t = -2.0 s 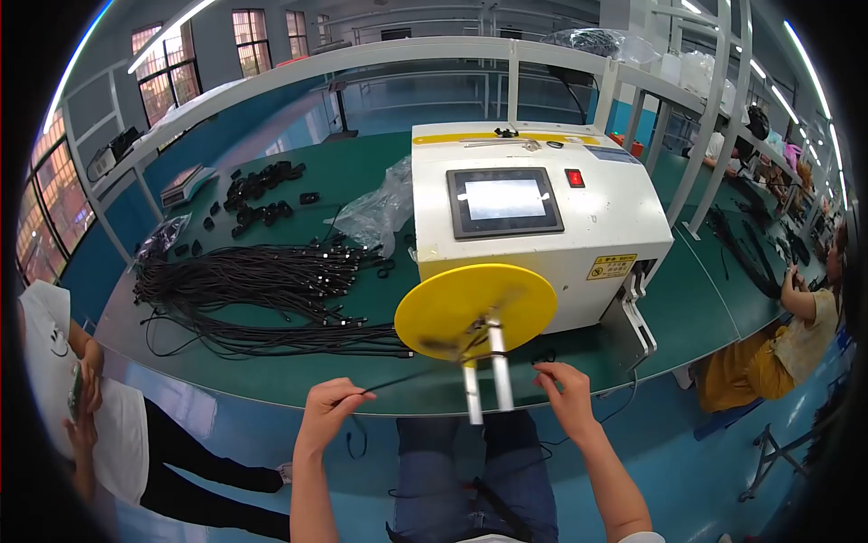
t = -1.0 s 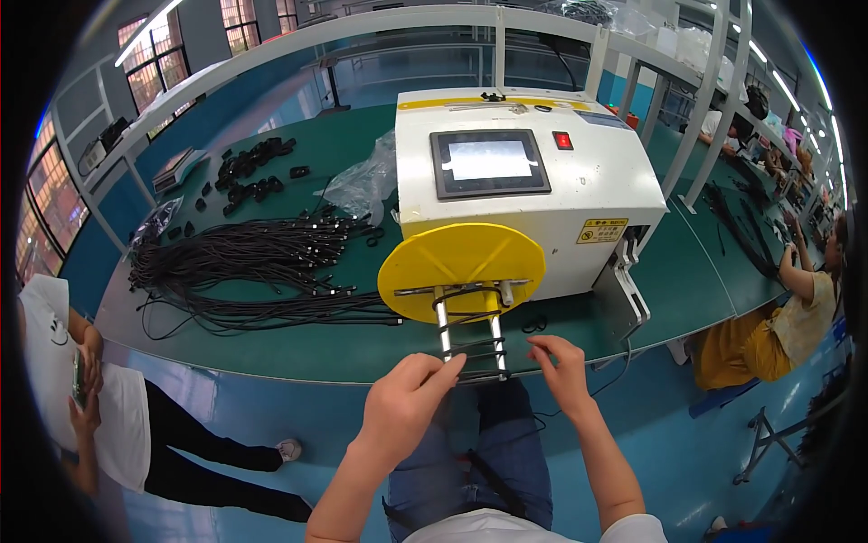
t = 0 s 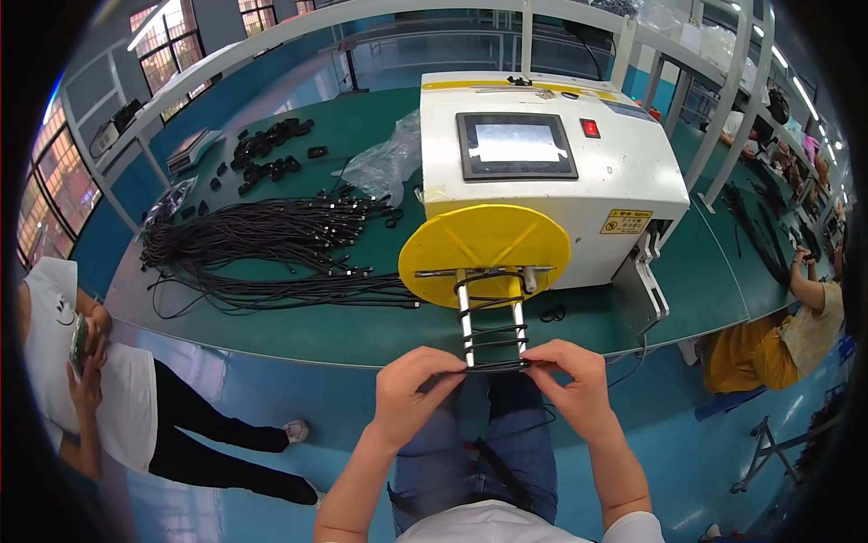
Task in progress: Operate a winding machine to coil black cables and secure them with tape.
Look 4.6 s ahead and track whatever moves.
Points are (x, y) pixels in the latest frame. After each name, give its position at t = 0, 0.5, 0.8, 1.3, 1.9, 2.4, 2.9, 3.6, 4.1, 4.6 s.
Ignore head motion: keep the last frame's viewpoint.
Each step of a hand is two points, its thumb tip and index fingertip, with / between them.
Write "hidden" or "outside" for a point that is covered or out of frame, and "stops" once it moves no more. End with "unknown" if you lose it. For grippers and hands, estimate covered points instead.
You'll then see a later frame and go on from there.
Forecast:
black cable: (494, 345) (493, 343) (492, 343) (493, 344) (494, 343) (493, 343) (495, 343) (510, 371) (488, 354) (529, 388)
left hand: (458, 375)/(460, 359) (454, 367)/(460, 356) (456, 377)/(459, 365) (459, 367)/(456, 362) (465, 370)/(464, 360) (475, 399)/(477, 391) (421, 429)/(433, 409) (438, 393)/(437, 391) (415, 323)/(426, 326) (509, 433)/(504, 442)
right hand: (529, 370)/(524, 354) (528, 367)/(533, 355) (524, 367)/(530, 356) (528, 366)/(529, 355) (536, 359)/(531, 350) (539, 357)/(534, 347) (567, 330)/(557, 326) (550, 344)/(540, 341) (541, 340)/(529, 331) (529, 353)/(519, 343)

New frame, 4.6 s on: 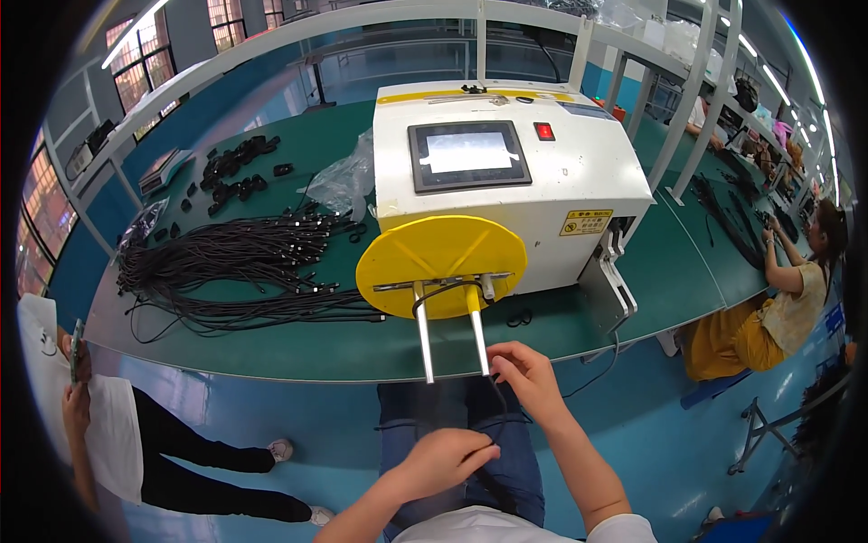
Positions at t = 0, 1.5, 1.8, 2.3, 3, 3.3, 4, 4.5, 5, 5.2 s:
black cable: (499, 394) (327, 344) (324, 344) (392, 363) (455, 343) (461, 348) (472, 360) (453, 368) (434, 379) (437, 382)
left hand: (482, 440)/(480, 449) (287, 361)/(298, 375) (285, 359)/(297, 373) (365, 381)/(366, 380) (412, 370)/(414, 349) (443, 367)/(454, 344) (443, 382)/(450, 365) (445, 395)/(447, 374) (363, 408)/(373, 391) (367, 377)/(384, 359)
right hand: (497, 359)/(486, 350) (508, 329)/(503, 320) unknown

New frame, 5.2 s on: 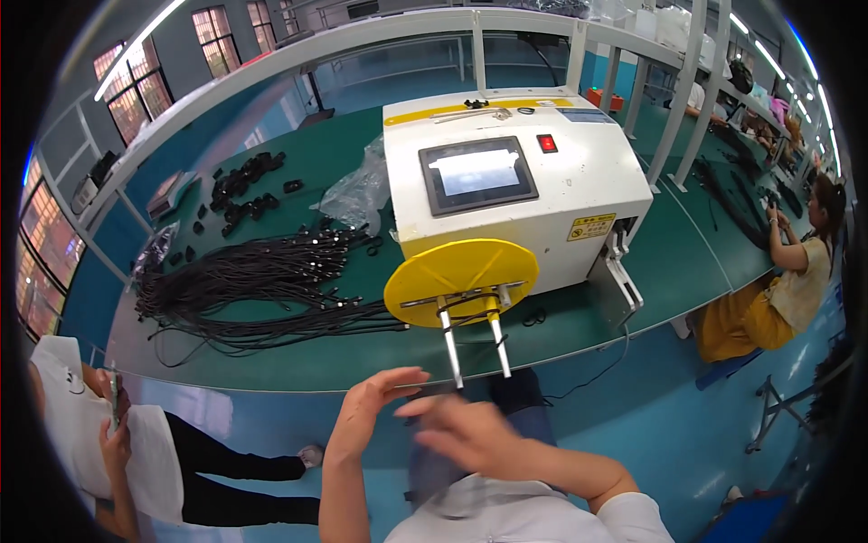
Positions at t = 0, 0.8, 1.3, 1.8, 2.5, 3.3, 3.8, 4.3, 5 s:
black cable: (461, 388) (514, 402) (409, 410) (398, 441) (383, 411) (401, 321) (396, 323) (396, 317) (382, 334)
left hand: (397, 389)/(410, 370) (488, 411)/(493, 399) (407, 443)/(410, 448) (356, 491)/(350, 496) (352, 534)/(349, 524) (406, 322)/(408, 318) (404, 327)/(406, 324) (403, 321)/(402, 316) (382, 338)/(386, 341)
right hand: (425, 438)/(414, 414) (491, 381)/(482, 380) (485, 393)/(475, 383) (427, 382)/(418, 393) (399, 351)/(386, 360) (503, 330)/(505, 323) (503, 312)/(506, 305) (498, 310)/(502, 304) (509, 307)/(512, 302)

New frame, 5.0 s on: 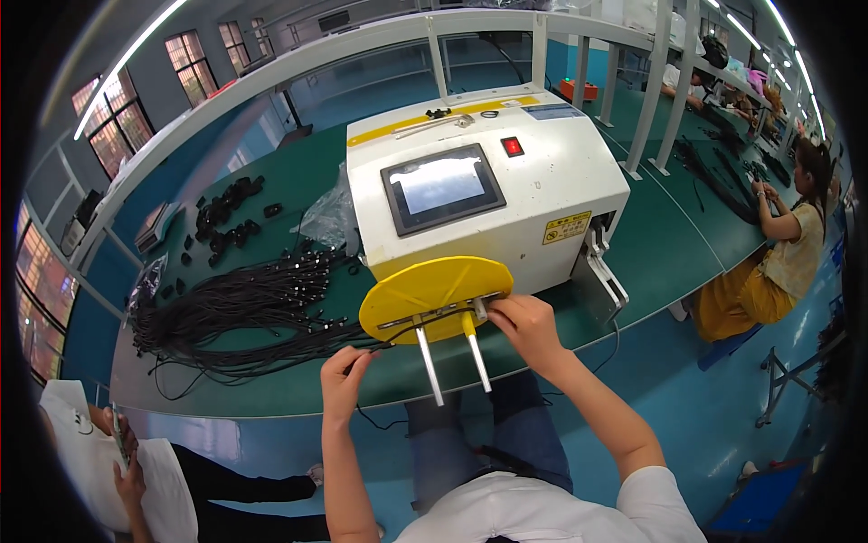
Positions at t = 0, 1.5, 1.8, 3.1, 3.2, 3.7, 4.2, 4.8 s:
black cable: (369, 352) (332, 390) (356, 383) (467, 373) (474, 372) (465, 377) (451, 386) (457, 382)
left hand: (370, 355)/(374, 358) (309, 407)/(312, 412) (315, 418)/(320, 422) (440, 391)/(443, 376) (449, 388)/(454, 371) (442, 394)/(450, 379) (438, 403)/(429, 389) (445, 398)/(438, 380)
right hand: (492, 314)/(496, 310) (514, 348)/(512, 345) (511, 347)/(508, 344) (506, 362)/(502, 357) (504, 366)/(499, 361) (495, 382)/(493, 367) (480, 388)/(469, 374) (489, 383)/(475, 369)

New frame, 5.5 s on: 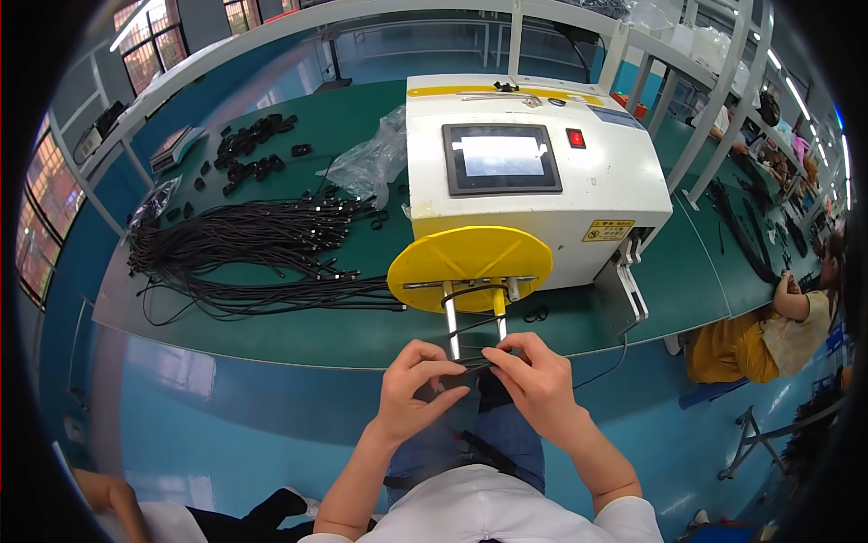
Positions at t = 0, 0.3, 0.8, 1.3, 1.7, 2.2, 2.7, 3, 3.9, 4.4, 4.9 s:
black cable: (473, 361) (476, 365) (480, 365) (485, 367) (479, 367) (505, 383) (389, 383) (493, 437) (484, 430) (458, 401) (452, 415)
left hand: (462, 392)/(459, 369) (464, 382)/(455, 358) (463, 383)/(453, 364) (466, 398)/(460, 383) (451, 431)/(454, 418) (515, 444)/(527, 422) (361, 412)/(365, 407) (447, 455)/(456, 444) (350, 428)/(346, 434) (369, 415)/(363, 400) (407, 448)/(407, 423)
right hand: (496, 369)/(491, 354) (505, 368)/(503, 356) (496, 399)/(497, 359) (522, 375)/(513, 338) (513, 376)/(510, 348) (529, 377)/(520, 358) (406, 405)/(392, 358) (567, 362)/(552, 365) (626, 389)/(604, 398) (584, 392)/(581, 400) (512, 419)/(512, 401)

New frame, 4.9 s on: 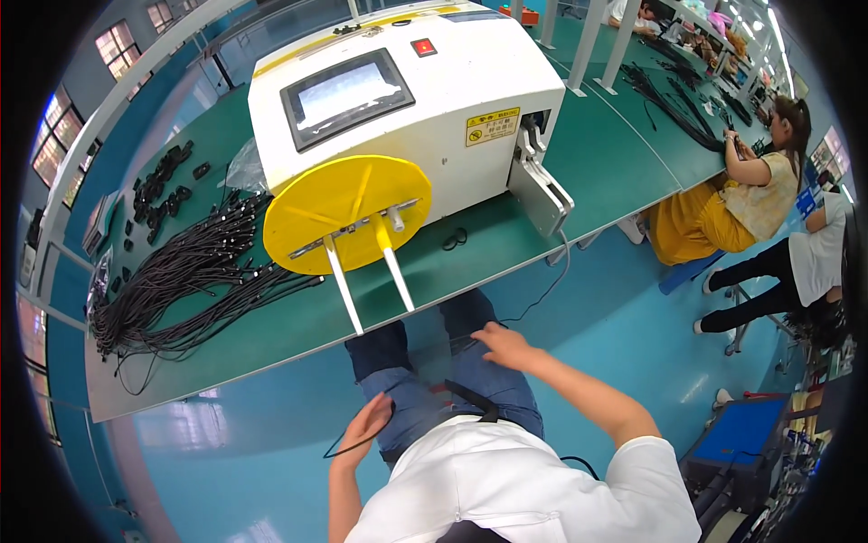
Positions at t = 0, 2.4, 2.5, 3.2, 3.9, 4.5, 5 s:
black cable: (420, 369) (416, 352) stops
black cable: hidden hidden hidden hidden (204, 327) (248, 331) (261, 296)
left hand: (386, 417)/(379, 392) (285, 352)/(282, 344) (303, 324)/(301, 323) (269, 291)/(261, 289) (221, 274)/(218, 271) (365, 292)/(363, 282) (368, 203)/(361, 199)
right hand: (485, 355)/(479, 336) (514, 413)/(507, 407) (497, 406)/(489, 401) (452, 403)/(444, 398) (456, 405)/(445, 396) (490, 274)/(474, 252) (420, 243)/(422, 234)

